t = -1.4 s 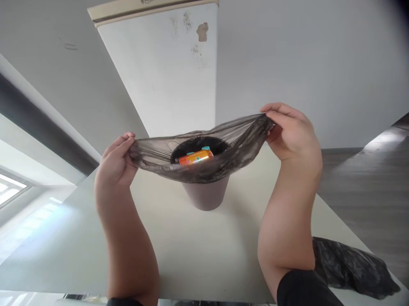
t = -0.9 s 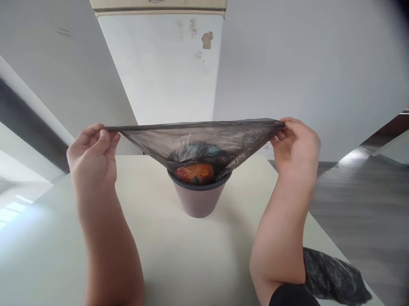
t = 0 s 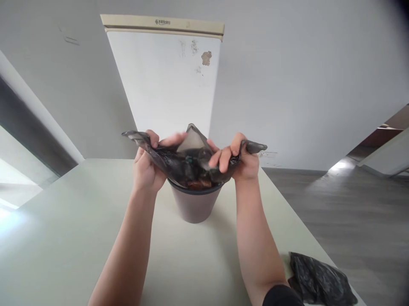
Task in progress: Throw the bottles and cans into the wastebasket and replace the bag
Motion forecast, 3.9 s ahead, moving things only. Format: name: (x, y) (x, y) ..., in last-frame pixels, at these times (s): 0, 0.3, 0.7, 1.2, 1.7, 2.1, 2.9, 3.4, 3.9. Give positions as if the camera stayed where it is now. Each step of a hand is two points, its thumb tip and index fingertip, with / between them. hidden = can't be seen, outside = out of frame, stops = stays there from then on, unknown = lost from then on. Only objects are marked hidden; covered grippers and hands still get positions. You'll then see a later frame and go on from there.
black trash bag filled with cans and bottles: (195, 163) (195, 171) (201, 170) (195, 170) (193, 172) (197, 173) (197, 176) (192, 175) (195, 172)
left hand: (159, 137)/(157, 146) (177, 147)/(187, 151) (196, 157)/(202, 155) (188, 157)/(191, 160) (194, 156)/(196, 157) (197, 160)/(198, 159) (198, 155)/(188, 173) (194, 150)/(191, 166) (171, 157)/(173, 156)
right hand: (242, 138)/(227, 152) (217, 153)/(205, 148) (200, 149)/(203, 159) (200, 164)/(200, 159) (193, 161)/(192, 164) (198, 153)/(194, 152) (204, 159)/(205, 161) (198, 157)/(203, 169) (217, 161)/(225, 172)

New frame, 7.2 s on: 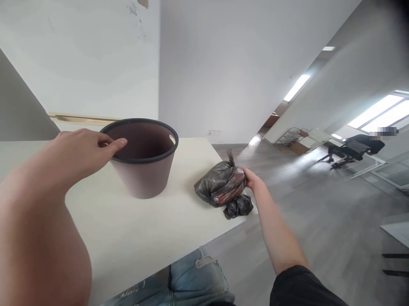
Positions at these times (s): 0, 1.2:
mauve wastebasket with dark rim: (143, 162) (128, 146)
left hand: (124, 143)/(114, 146) (163, 148)/(163, 163)

